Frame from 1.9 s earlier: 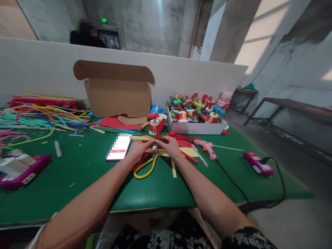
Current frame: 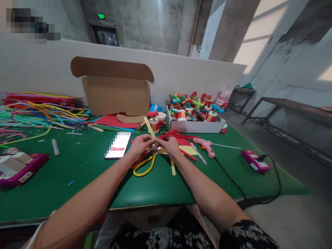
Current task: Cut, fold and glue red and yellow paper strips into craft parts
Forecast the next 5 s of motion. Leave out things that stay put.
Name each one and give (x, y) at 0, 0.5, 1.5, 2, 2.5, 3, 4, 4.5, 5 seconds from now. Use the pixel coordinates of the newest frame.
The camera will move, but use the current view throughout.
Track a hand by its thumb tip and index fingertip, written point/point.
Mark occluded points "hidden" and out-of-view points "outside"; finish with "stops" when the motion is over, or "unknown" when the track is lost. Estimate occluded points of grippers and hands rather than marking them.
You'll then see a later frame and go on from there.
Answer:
right hand: (156, 138)/(156, 140) (157, 137)/(158, 141) (162, 131)/(159, 137) (155, 137)/(157, 141) (176, 126)/(176, 128) (157, 138)/(158, 140) (156, 139)/(158, 139) (159, 135)/(161, 135) (155, 139)/(157, 140)

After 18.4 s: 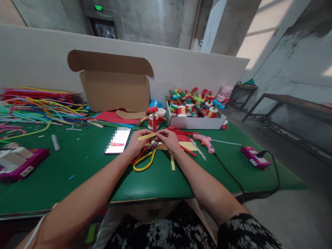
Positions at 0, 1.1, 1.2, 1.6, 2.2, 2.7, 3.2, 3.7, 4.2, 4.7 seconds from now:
left hand: (155, 135)/(154, 135) (157, 134)/(153, 137) (156, 134)/(152, 137) (156, 133)/(154, 135) (157, 134)/(154, 135) (155, 132)/(154, 136) (154, 132)/(153, 136) (150, 129)/(147, 131) (152, 129)/(151, 132) (146, 124)/(146, 126)
right hand: (155, 133)/(156, 134) (154, 134)/(158, 135) (154, 134)/(157, 136) (155, 133)/(158, 134) (155, 134)/(156, 135) (155, 134)/(156, 135) (153, 136)/(156, 136) (152, 140)/(155, 140) (153, 138)/(156, 137) (153, 143)/(157, 141)

